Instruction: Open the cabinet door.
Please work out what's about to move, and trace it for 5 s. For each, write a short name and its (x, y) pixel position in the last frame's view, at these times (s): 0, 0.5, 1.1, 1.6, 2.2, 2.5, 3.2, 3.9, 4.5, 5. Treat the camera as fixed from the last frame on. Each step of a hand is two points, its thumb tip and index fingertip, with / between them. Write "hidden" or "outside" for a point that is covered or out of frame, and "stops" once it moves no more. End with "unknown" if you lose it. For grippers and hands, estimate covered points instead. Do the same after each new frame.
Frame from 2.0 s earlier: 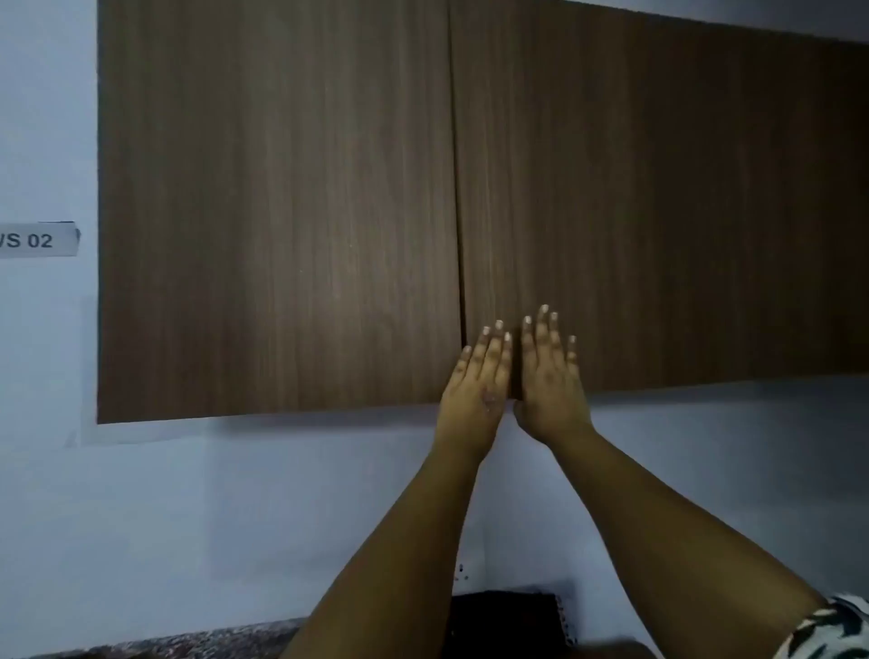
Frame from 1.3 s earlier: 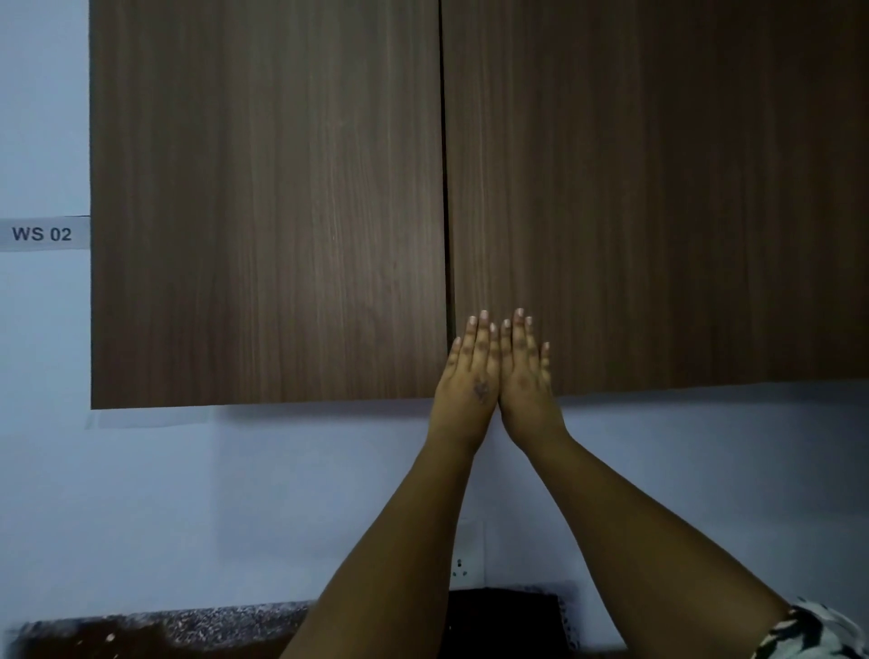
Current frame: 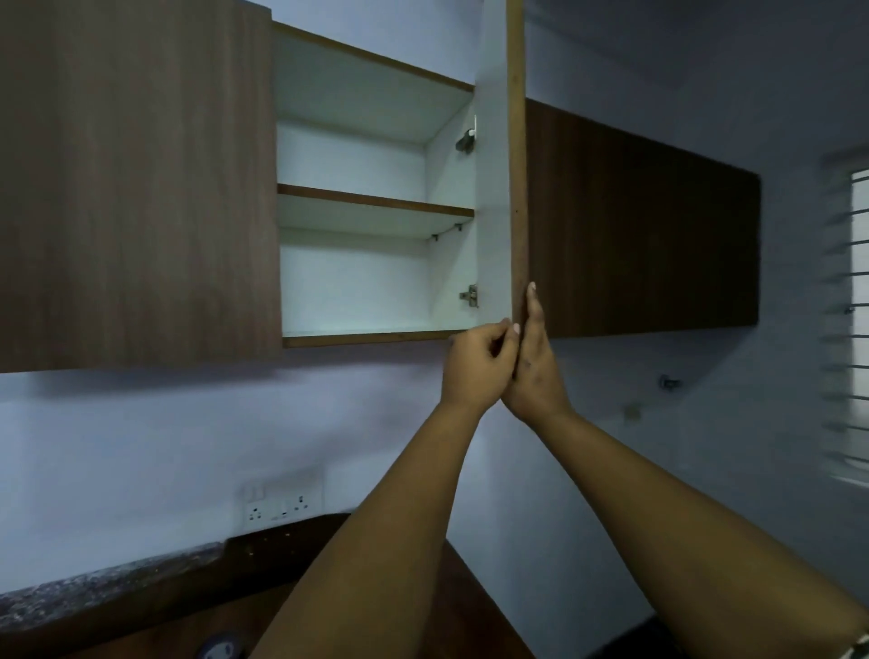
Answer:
right wooden cabinet door: (502, 163) (542, 176) (539, 209) stops
left wooden cabinet door: (136, 183) (136, 183) (136, 183) (136, 183) (136, 183) (113, 181) (124, 162) outside outside outside
left hand: (515, 325)/(522, 343) (649, 345)/(639, 303) (662, 356)/(654, 317) (459, 359)/(442, 316) (204, 367)/(213, 306) (210, 364)/(219, 309) (203, 370)/(189, 318) outside unknown
right hand: (495, 339)/(535, 282) (635, 337)/(660, 285) (655, 351)/(676, 293) (479, 352)/(481, 301) (251, 344)/(274, 299) (231, 315)/(289, 288) (227, 316)/(260, 313) outside unknown

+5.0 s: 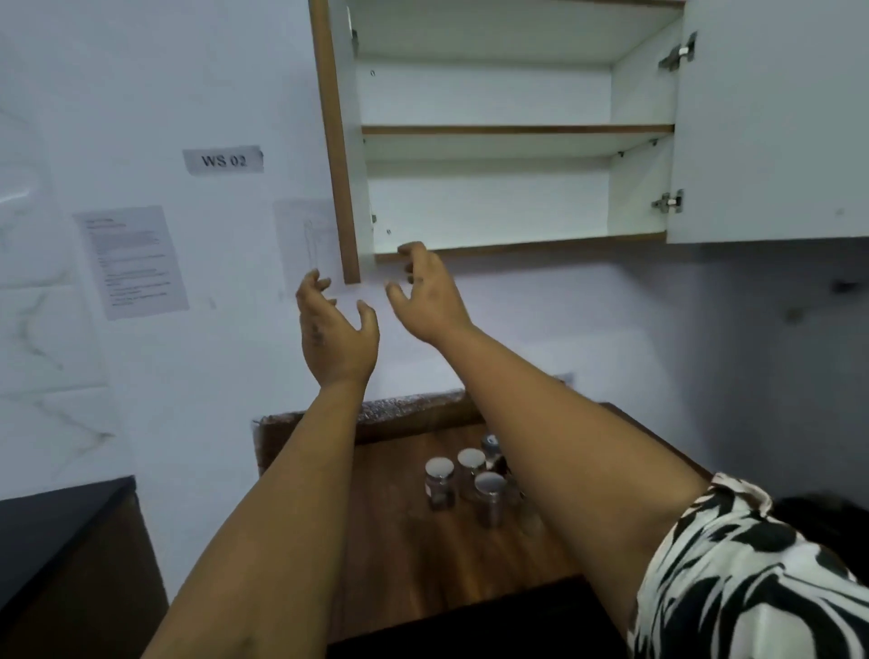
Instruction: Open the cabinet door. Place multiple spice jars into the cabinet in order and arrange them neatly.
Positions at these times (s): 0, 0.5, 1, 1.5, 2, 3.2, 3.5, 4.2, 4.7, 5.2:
steel-lidded jar of brown spice labelled Cinnamon: (539, 496) (539, 496) (539, 496) (531, 491) (512, 395) (493, 349) (494, 344) (483, 308) (448, 208) (408, 229)
left hand: (364, 299)/(317, 273) (483, 444)/(453, 418) (518, 506)/(483, 485) (501, 462)/(477, 451) (524, 409)/(502, 394) (509, 356)/(482, 342) (503, 357)/(480, 331) (494, 323)/(470, 317) (450, 226)/(434, 211) (412, 260)/(405, 250)
right hand: (390, 283)/(403, 254) (541, 414)/(550, 396) (559, 508)/(569, 488) (522, 502)/(531, 475) (510, 358)/(521, 385) (493, 334)/(481, 347) (497, 325)/(483, 336) (485, 315)/(481, 298) (444, 224)/(454, 188) (403, 245)/(406, 240)

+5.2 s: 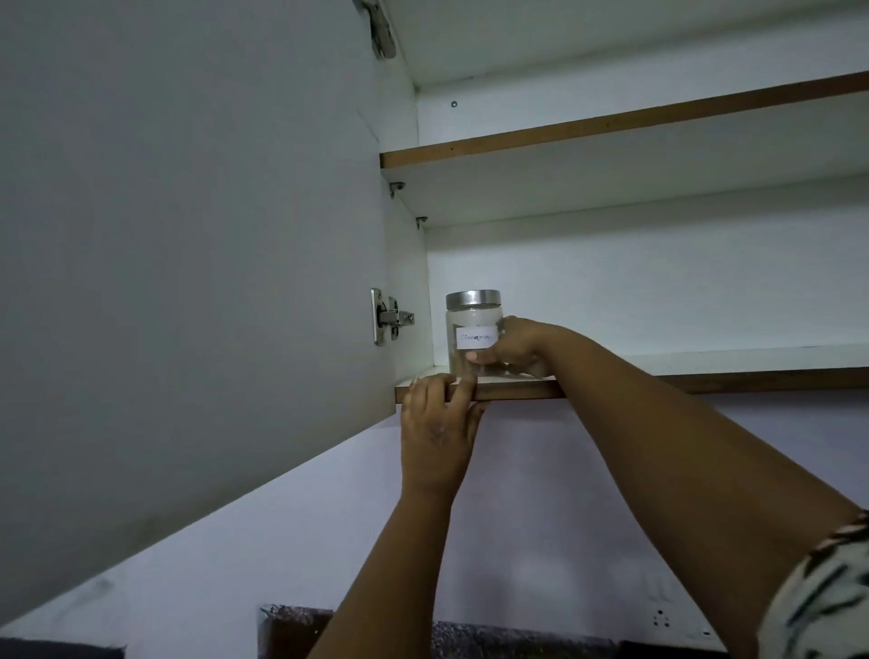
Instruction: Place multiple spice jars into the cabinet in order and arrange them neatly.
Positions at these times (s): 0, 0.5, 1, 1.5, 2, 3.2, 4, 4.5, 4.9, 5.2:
steel-lidded jar of brown spice labelled Cinnamon: (475, 334) (438, 337) stops
left hand: (476, 399)/(463, 376) (490, 416)/(462, 375) (490, 425)/(463, 376) (469, 437)/(463, 382) (508, 591)/(454, 510) outside outside outside outside outside
right hand: (465, 364)/(478, 353) (426, 361)/(443, 353) (427, 363)/(466, 333) (471, 362)/(497, 354) (570, 539)/(592, 483) outside outside outside outside (586, 607)/(572, 590)

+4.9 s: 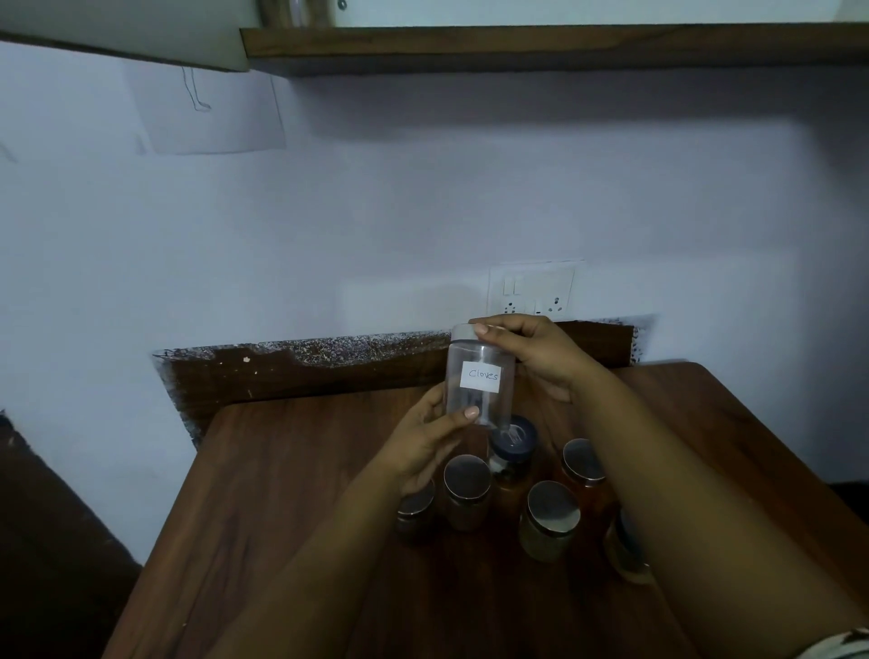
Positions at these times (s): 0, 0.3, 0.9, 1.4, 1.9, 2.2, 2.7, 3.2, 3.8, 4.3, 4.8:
steel-lidded jar labelled Cloves: (479, 376) (469, 305) outside outside outside outside stops
steel-lidded jar with cinnamon sticks: (467, 490) (467, 490) (467, 490) (467, 490) (467, 490) (467, 490) (467, 490) (467, 490) (467, 490) (473, 489) (482, 401)
left hand: (477, 419)/(474, 386) (469, 344)/(461, 315) outside (347, 32)/(337, 53) (348, 35)/(339, 51) (346, 36)/(339, 51) (347, 34)/(334, 47) (406, 315)/(377, 268) (426, 514)/(392, 474) (451, 511)/(407, 469) (448, 413)/(464, 412)
right hand: (478, 330)/(469, 325) (470, 247)/(457, 251) outside outside outside outside outside (474, 239)/(491, 206) (459, 515)/(468, 449) (456, 493)/(458, 450) (497, 358)/(479, 353)

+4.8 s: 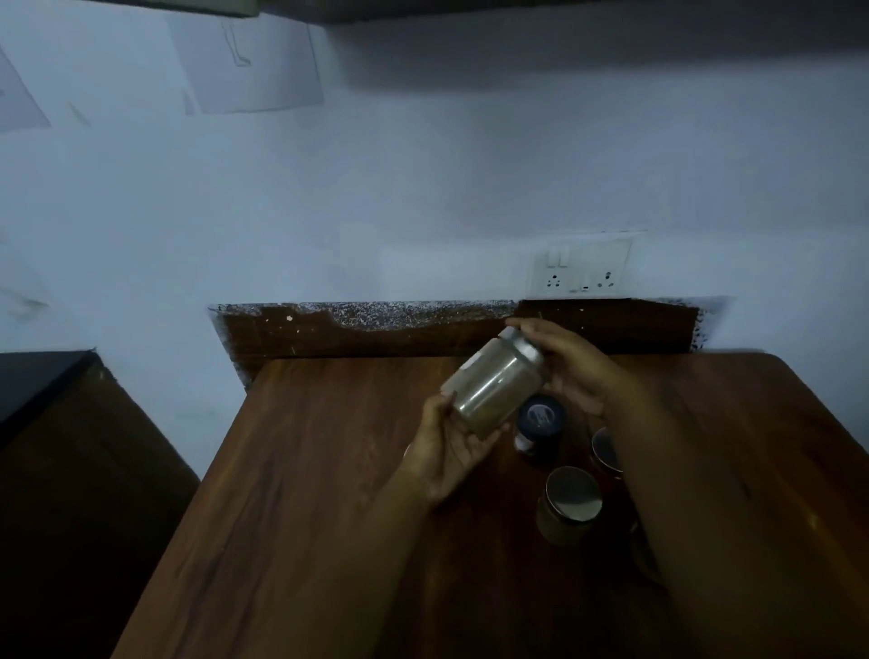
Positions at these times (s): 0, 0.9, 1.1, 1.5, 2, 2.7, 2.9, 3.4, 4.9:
steel-lidded jar with cinnamon sticks: (494, 382) (523, 376) (531, 378) (546, 392) (554, 298) outside outside outside outside
left hand: (460, 390)/(482, 389) (532, 430)/(488, 348) (535, 430)/(496, 350) (552, 444)/(513, 362) (556, 357)/(508, 264) outside outside outside (441, 3)/outside
right hand: (519, 337)/(502, 330) (516, 332)/(506, 326) (527, 332)/(511, 326) (543, 344)/(525, 337) (558, 226)/(539, 218) outside outside outside outside

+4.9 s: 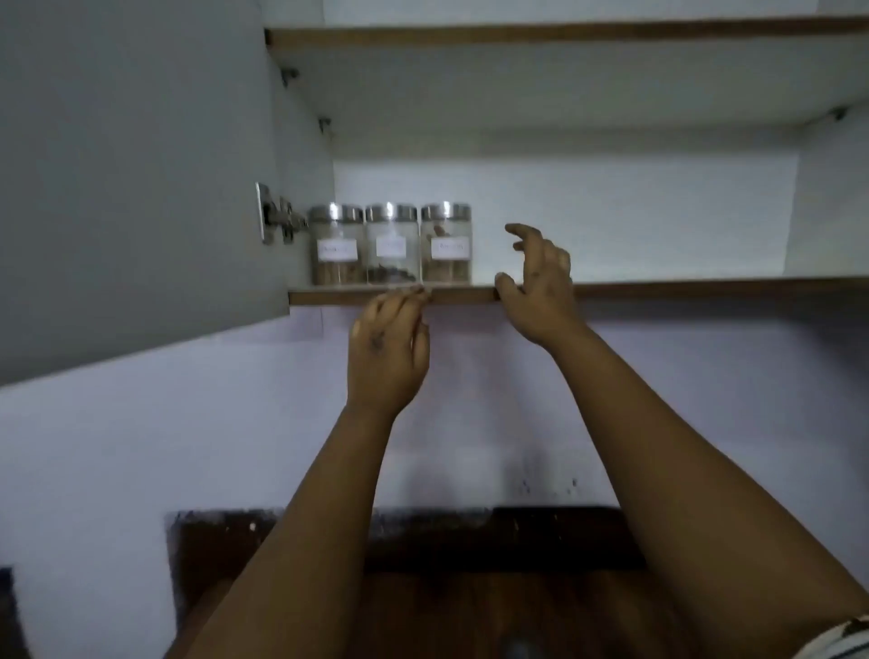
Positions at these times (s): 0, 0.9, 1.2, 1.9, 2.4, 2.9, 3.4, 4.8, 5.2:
steel-lidded jar labelled Black Pepper: outside outside outside outside (415, 628) (413, 621) (419, 611) (575, 229) (538, 241)
left hand: (416, 323)/(425, 296) outside outside outside (397, 651)/(405, 651) (398, 645)/(391, 597) (405, 650)/(393, 592) (587, 272)/(542, 189) (526, 272)/(506, 233)
right hand: (505, 277)/(511, 230) outside outside (365, 633)/(381, 619) (405, 590)/(414, 575) (412, 566)/(409, 569) (414, 558)/(413, 562) (615, 177)/(595, 175) (557, 204)/(548, 203)

